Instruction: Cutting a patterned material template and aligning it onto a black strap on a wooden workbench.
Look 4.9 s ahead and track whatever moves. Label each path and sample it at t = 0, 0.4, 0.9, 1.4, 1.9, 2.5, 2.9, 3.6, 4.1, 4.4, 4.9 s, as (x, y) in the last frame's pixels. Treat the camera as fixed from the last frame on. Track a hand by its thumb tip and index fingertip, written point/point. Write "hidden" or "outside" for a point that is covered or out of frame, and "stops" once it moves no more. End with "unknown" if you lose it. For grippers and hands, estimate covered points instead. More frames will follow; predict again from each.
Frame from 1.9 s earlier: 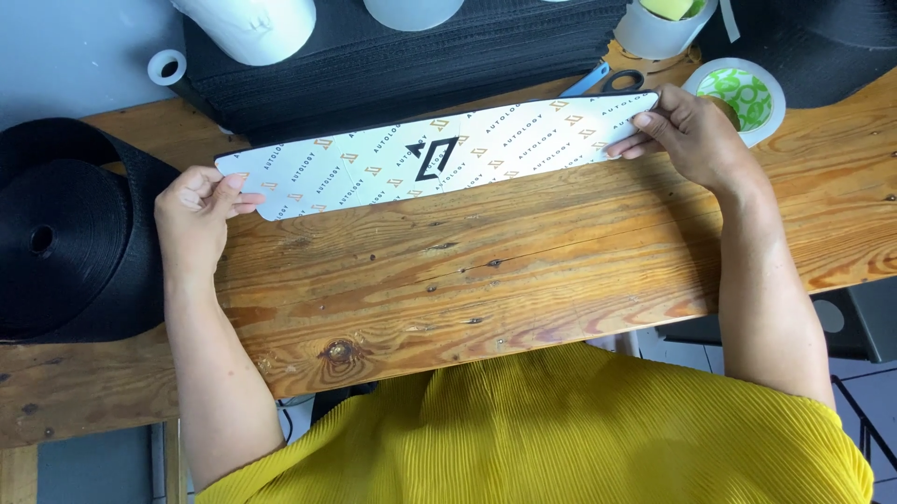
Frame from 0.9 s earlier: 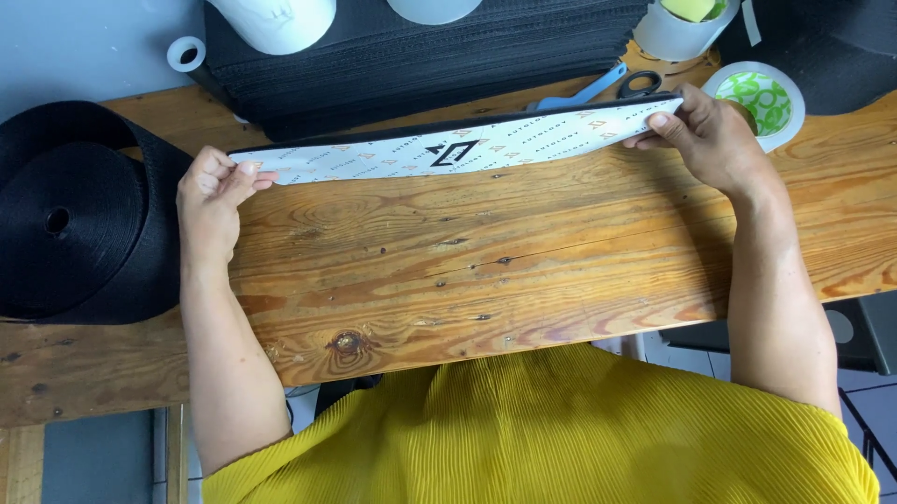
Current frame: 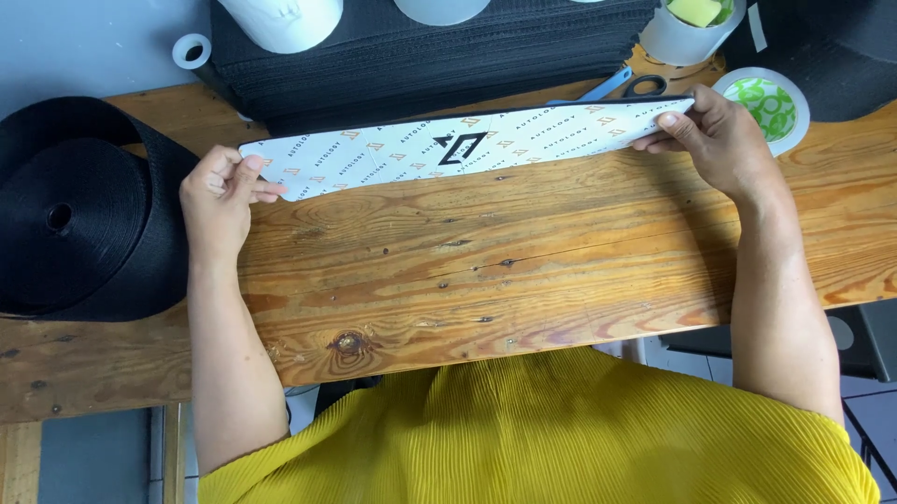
left hand: (257, 155)/(252, 176) (253, 156)/(245, 168) (254, 156)/(245, 161) (252, 157)/(244, 165) (250, 159)/(242, 164) (257, 163)/(247, 167) (255, 159)/(249, 158) (255, 160)/(253, 158) (247, 154)/(247, 141) (250, 155)/(253, 158) (251, 156)/(248, 163)
right hand: (660, 114)/(661, 121) (657, 116)/(652, 125) (656, 116)/(658, 134) (660, 114)/(654, 126) (676, 111)/(647, 106) (683, 96)/(658, 114) (677, 100)/(670, 121) (672, 96)/(669, 116) (666, 109)/(665, 116) (666, 108)/(689, 130) (663, 104)/(675, 127)

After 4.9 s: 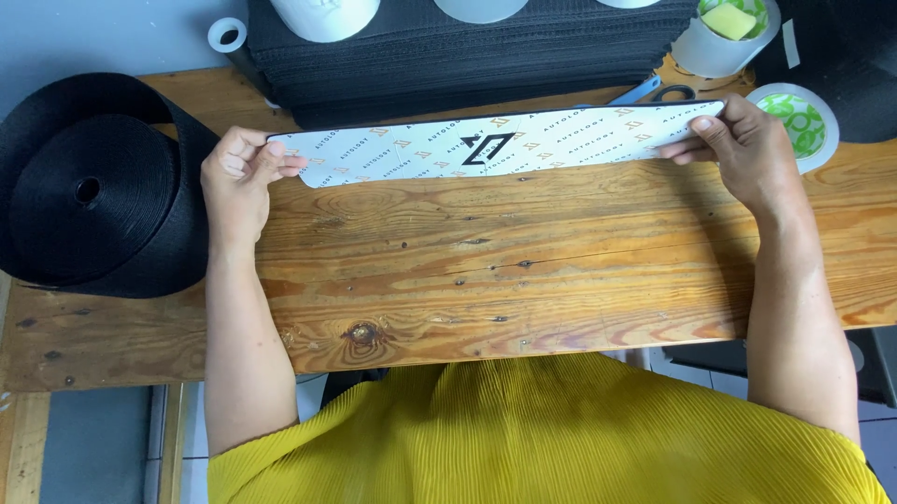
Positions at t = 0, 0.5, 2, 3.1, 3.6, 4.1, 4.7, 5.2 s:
white patterned template with black strap backing: (491, 144) (489, 144) (486, 145) (482, 142) (471, 143) stops
left hand: (280, 141)/(277, 148) (279, 139)/(278, 145) (271, 135)/(281, 147) (271, 135)/(270, 124) (255, 135)/(254, 141) (251, 133)/(251, 139) stops
right hand: (696, 114)/(707, 137) (693, 120)/(693, 129) (687, 125)/(682, 133) (683, 125)/(674, 137) (676, 127)/(671, 147) (671, 117)/(667, 145) (664, 117)/(664, 146) (678, 127)/(664, 90)

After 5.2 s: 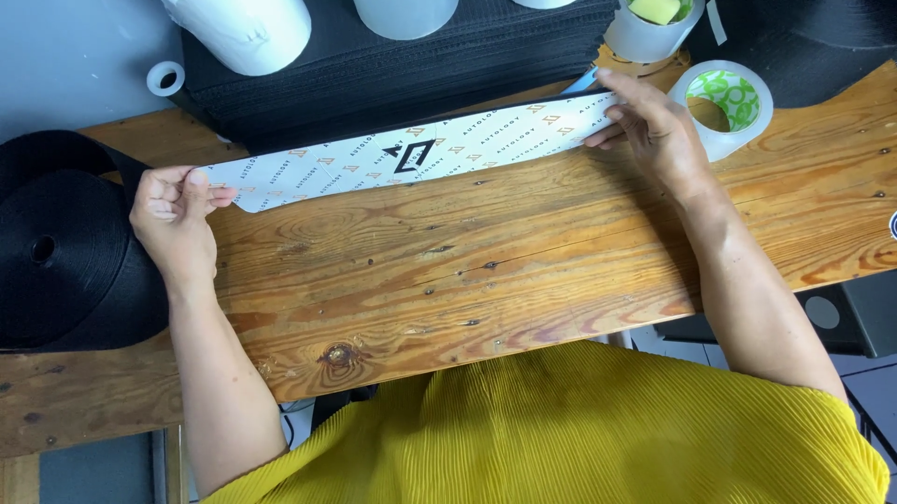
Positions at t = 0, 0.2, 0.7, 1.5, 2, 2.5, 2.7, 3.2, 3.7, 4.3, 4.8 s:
white patterned template with black strap backing: (413, 153) (412, 154) (411, 152) (424, 161) (452, 155) (455, 145) stops
left hand: (196, 168)/(196, 174) (198, 168)/(198, 175) (196, 167)/(195, 173) (207, 174)/(205, 175) (252, 176)/(254, 178) (251, 181)/(252, 181) (252, 183)/(251, 180) (255, 184)/(254, 179) (257, 184)/(261, 183) (257, 183)/(262, 181) (254, 175)/(260, 178)
right hand: (616, 113)/(595, 80) (600, 139)/(589, 95) (609, 118)/(598, 75) (619, 107)/(625, 126) (642, 90)/(634, 91) (645, 86)/(642, 95) (645, 87)/(642, 96) (643, 85)/(643, 87) (652, 83)/(655, 88) stops

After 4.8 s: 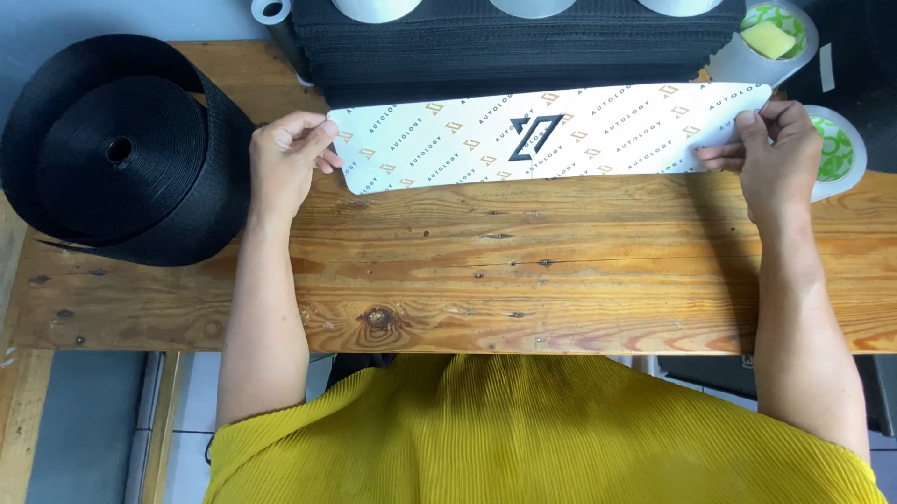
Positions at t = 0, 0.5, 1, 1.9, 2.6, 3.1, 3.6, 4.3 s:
white patterned template with black strap backing: (541, 136) (541, 138) (501, 150) (479, 215) (522, 175) (522, 169) (521, 168) (461, 218)
left hand: (334, 124)/(338, 129) (337, 131)/(341, 132) (298, 119)/(298, 120) (287, 204)/(281, 206) (319, 159)/(325, 168) (306, 161)/(309, 164) (305, 163)/(310, 164) (267, 208)/(265, 208)
right hand: (748, 113)/(752, 117) (750, 112)/(753, 117) (701, 142)/(706, 149) (668, 184)/(665, 180) (713, 155)/(717, 163) (716, 143)/(721, 153) (715, 142)/(717, 150) (643, 185)/(647, 195)

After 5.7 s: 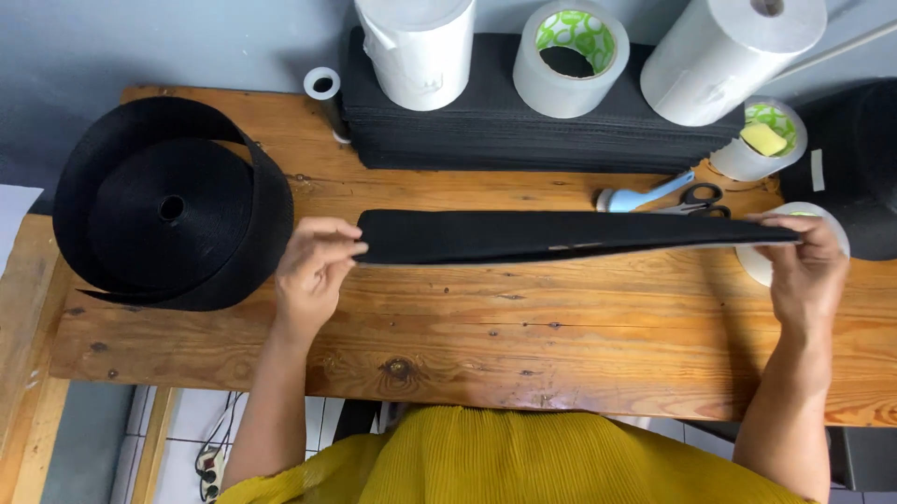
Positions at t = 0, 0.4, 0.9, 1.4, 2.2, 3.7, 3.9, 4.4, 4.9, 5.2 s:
white patterned template with black strap backing: (563, 234) (574, 257) (556, 233) (556, 235) (499, 269) (546, 224) stops
left hand: (353, 248)/(363, 246) (376, 309)/(367, 295) (365, 221)/(366, 230) (369, 227)/(371, 235) (318, 256)/(316, 253) (349, 207)/(355, 208) (350, 207)/(356, 209) (360, 208)/(355, 213) stops
right hand: (766, 224)/(772, 223) (802, 235)/(812, 231) (750, 221)/(750, 233) (744, 221)/(744, 229) (672, 249)/(673, 253) (735, 235)/(738, 234) (734, 236)/(738, 236) (731, 238)/(728, 237) stops

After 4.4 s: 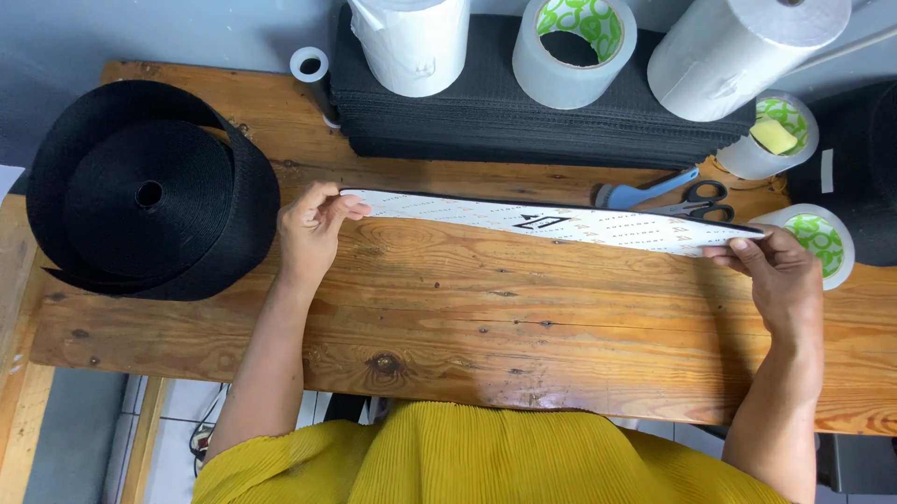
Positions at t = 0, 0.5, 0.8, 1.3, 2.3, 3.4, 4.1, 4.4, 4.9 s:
white patterned template with black strap backing: (542, 220) (542, 224) (541, 222) (552, 220) (552, 220) (569, 244) (545, 225) stops
left hand: (351, 197)/(345, 202) (351, 195)/(342, 207) (351, 194)/(341, 206) (356, 197)/(357, 201) (359, 211)/(361, 206) (368, 259)/(340, 235) (352, 207)/(341, 218) stops
right hand: (737, 239)/(733, 237) (736, 239)/(734, 242) (735, 236)/(734, 243) (744, 228)/(742, 236) (744, 227)/(742, 239) (794, 221)/(803, 230) (744, 226)/(742, 239) (728, 229)/(731, 241) (732, 229)/(732, 237)

